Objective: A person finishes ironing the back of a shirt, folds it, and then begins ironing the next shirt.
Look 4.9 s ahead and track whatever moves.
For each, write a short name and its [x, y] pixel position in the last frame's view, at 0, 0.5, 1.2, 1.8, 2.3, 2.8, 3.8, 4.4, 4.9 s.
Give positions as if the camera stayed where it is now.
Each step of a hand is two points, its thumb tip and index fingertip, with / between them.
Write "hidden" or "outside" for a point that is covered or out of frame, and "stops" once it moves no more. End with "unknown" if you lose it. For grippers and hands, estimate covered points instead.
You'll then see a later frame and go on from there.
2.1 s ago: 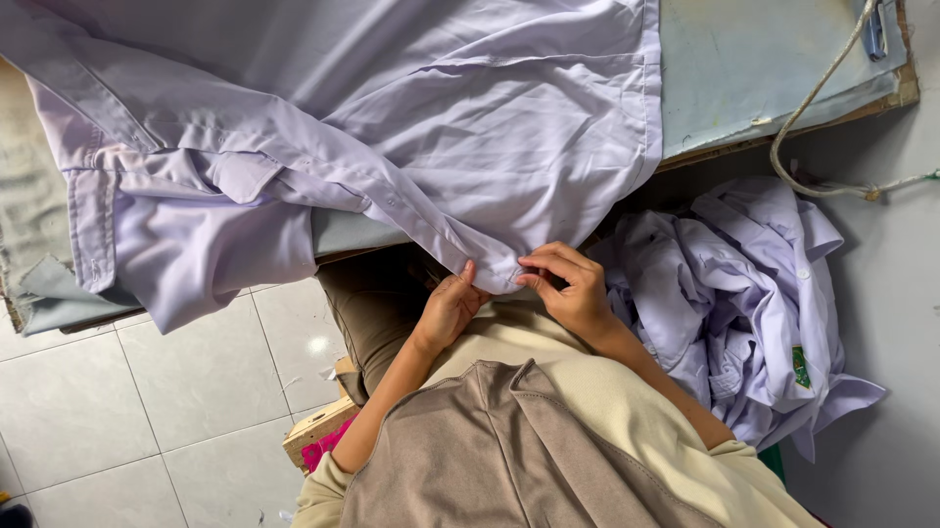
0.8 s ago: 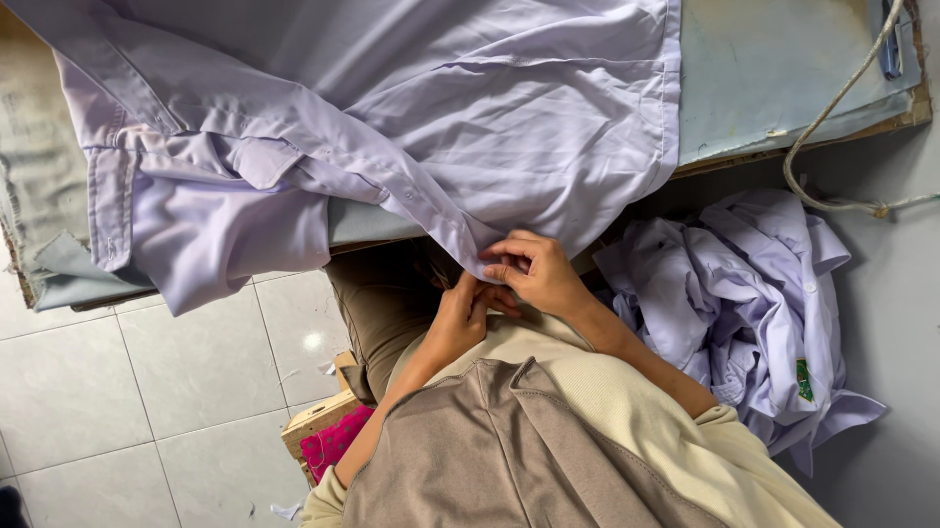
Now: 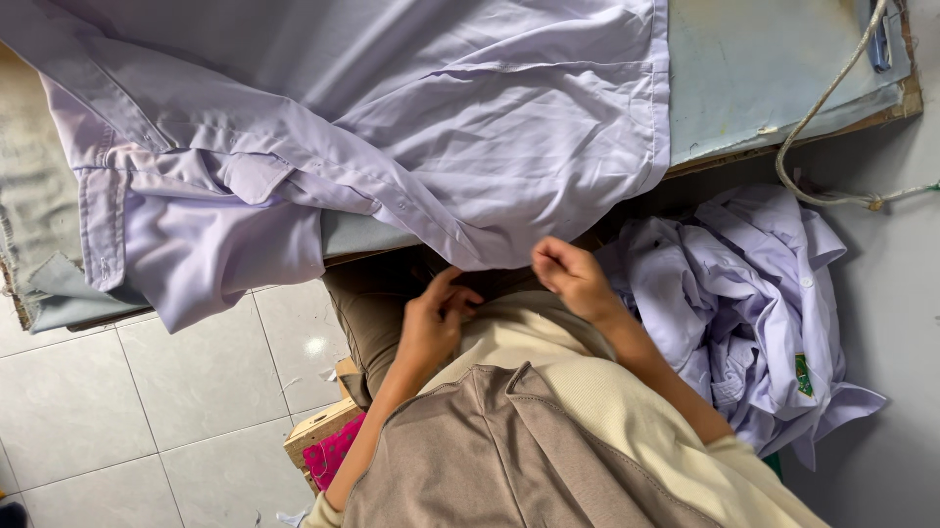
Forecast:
lavender shirt with green badge: [389, 103] [389, 103] [380, 79] [371, 53] outside [329, 25] outside [307, 1] outside
left hand: [461, 302]/[467, 275] [506, 304]/[465, 247] [565, 237]/[548, 222] [556, 303]/[526, 299] [304, 110]/[277, 77] [201, 18]/[132, 14] [384, 129]/[376, 122] [573, 148]/[571, 147] [586, 170]/[575, 161]
right hand: [534, 257]/[537, 275] [605, 231]/[607, 257] [579, 223]/[588, 220] [638, 248]/[674, 266] outside outside outside outside outside

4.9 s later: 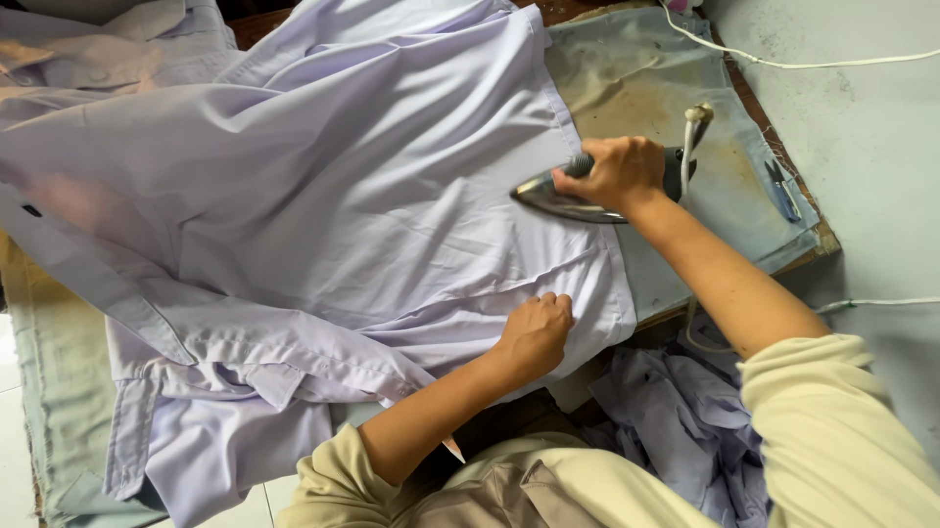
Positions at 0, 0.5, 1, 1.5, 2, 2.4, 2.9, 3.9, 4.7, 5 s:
lavender shirt with green badge: [323, 213] [319, 219] [338, 222] [329, 216] [315, 234] [305, 220] [307, 213] [297, 212] [309, 214] [309, 210]
gray clothes iron: [605, 185] [584, 193] [540, 196] [498, 224] [492, 191] [456, 280] [388, 242] [578, 234] [556, 239] [586, 217]
left hand: [567, 329]/[557, 322] [375, 264]/[383, 256] [263, 263]/[248, 270] [244, 252]/[235, 261] [378, 341]/[361, 327] [363, 356]/[348, 368] [345, 370]/[361, 363] [579, 303]/[582, 306] [568, 320]/[572, 319] [564, 326]/[570, 324]
right hand: [552, 183]/[594, 166] [536, 178]/[578, 169] [492, 180]/[535, 173] [452, 235]/[489, 205] [450, 181]/[488, 165] [403, 279]/[438, 270] [328, 253]/[355, 233] [530, 239]/[565, 223] [509, 256]/[539, 233] [534, 229]/[577, 209]

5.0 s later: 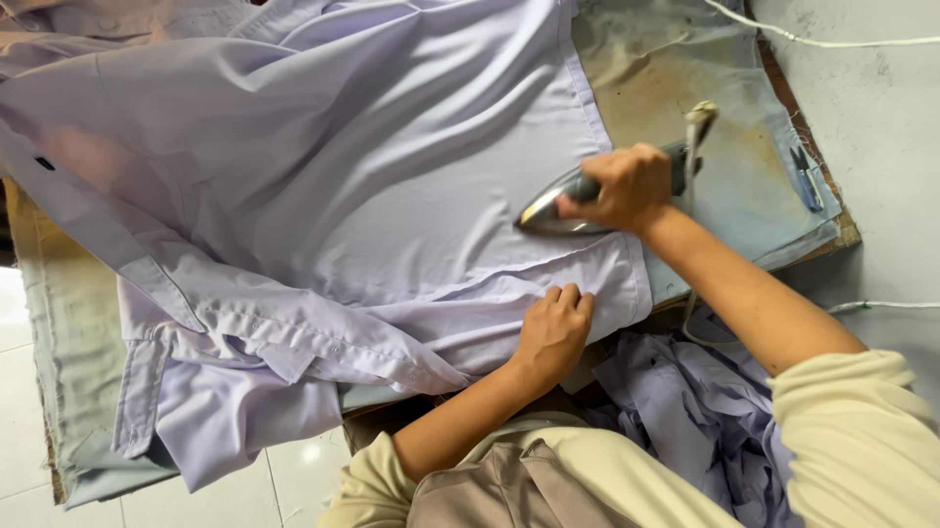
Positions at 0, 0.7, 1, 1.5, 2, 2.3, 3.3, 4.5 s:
lavender shirt with green badge: [323, 176] [335, 187] [330, 197] [356, 185] [354, 187] [348, 190] stops
gray clothes iron: [609, 194] [523, 228] [488, 205] [413, 191] [361, 201] [336, 213] [260, 223] [344, 277]
left hand: [576, 306]/[582, 304] [404, 330]/[393, 331] [353, 310]/[337, 291] [172, 285]/[159, 304] [125, 282]/[131, 277] [89, 306]/[95, 294] [88, 306]/[77, 286] [61, 328]/[104, 356]
right hand: [552, 205]/[597, 187] [466, 241]/[505, 218] [429, 195]/[468, 187] [355, 210]/[381, 184] [295, 214]/[326, 189] [267, 219]/[301, 201] [180, 249]/[210, 221] [278, 305]/[312, 278]

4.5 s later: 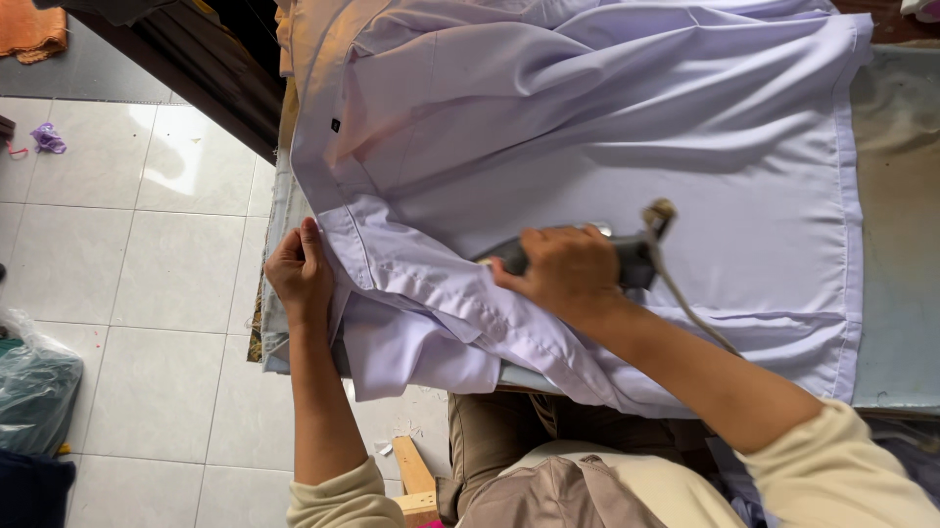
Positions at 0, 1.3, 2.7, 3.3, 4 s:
lavender shirt with green badge: [573, 183] [575, 183] [564, 188] [560, 191] [553, 188]
gray clothes iron: [566, 264] [448, 239] [560, 260] [603, 259] [897, 266]
left hand: [303, 221]/[320, 256] [257, 234]/[281, 237] [262, 234]/[284, 237] [272, 231]/[291, 233] [270, 233]/[289, 238]
right hand: [496, 269]/[532, 254] [374, 225]/[413, 217] [491, 261]/[522, 254] [539, 248]/[573, 247] [840, 220]/[892, 243]

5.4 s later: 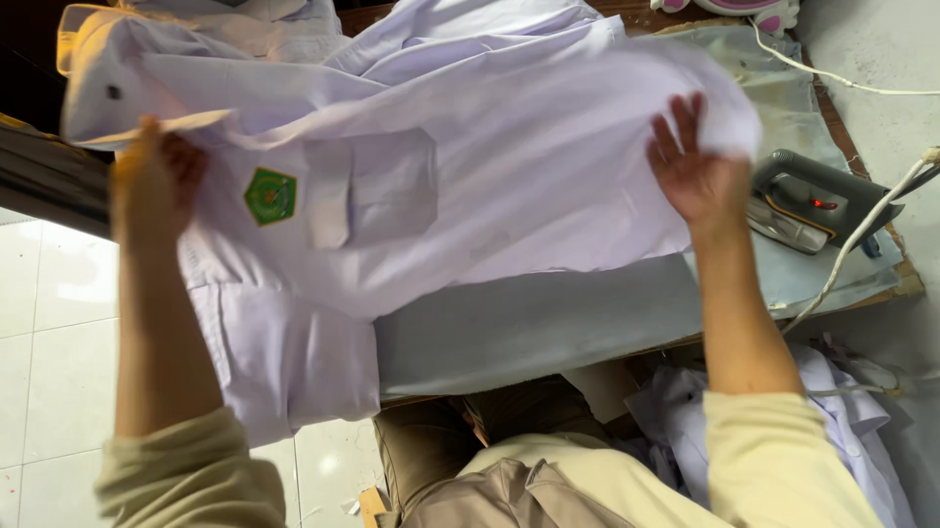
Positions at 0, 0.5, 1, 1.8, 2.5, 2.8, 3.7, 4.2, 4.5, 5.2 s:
lavender shirt with green badge: [411, 176] [400, 194] [423, 227] [418, 221] [412, 211] [407, 212] [411, 232] [411, 232] [411, 232] [409, 211]
left hand: [152, 123]/[177, 124] [212, 313]/[183, 337] [244, 402]/[234, 449] [155, 220]/[132, 218] [295, 223]/[294, 232] [349, 258]/[346, 237] [500, 311]/[498, 312] [448, 487]/[441, 481] outside [363, 472]/[346, 459]
right hand: [708, 142]/[702, 123] [666, 263]/[687, 260] [742, 301]/[742, 307] [630, 168]/[640, 158] [639, 153]/[646, 149] [659, 160]/[660, 162] [624, 388]/[619, 393] [540, 388]/[549, 389] [521, 327]/[523, 331] [659, 169]/[662, 157]

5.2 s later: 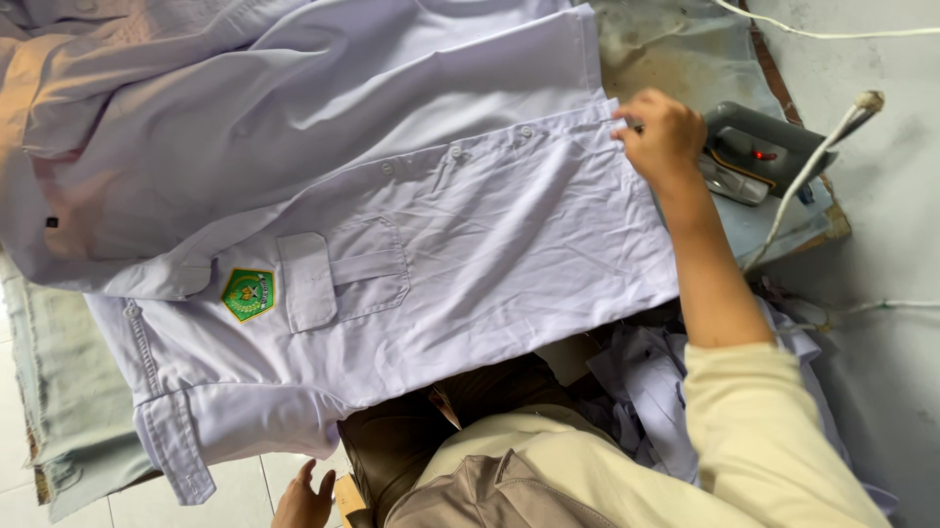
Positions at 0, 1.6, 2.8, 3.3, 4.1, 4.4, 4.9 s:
lavender shirt with green badge: [345, 198] [362, 198] [354, 224] [349, 225] [367, 204] [364, 209] [359, 212]
left hand: [333, 473]/[313, 461] [148, 252]/[118, 236] [128, 413]/[133, 428] [109, 400]/[71, 406] [62, 294]/[67, 295] [65, 294]/[61, 297] [204, 342]/[163, 315]
right hand: [609, 133]/[612, 121] [596, 90]/[614, 74] [676, 264]/[684, 275] [669, 247]/[682, 252] [581, 100]/[589, 92] [585, 104]/[598, 78] [613, 280]/[648, 239]

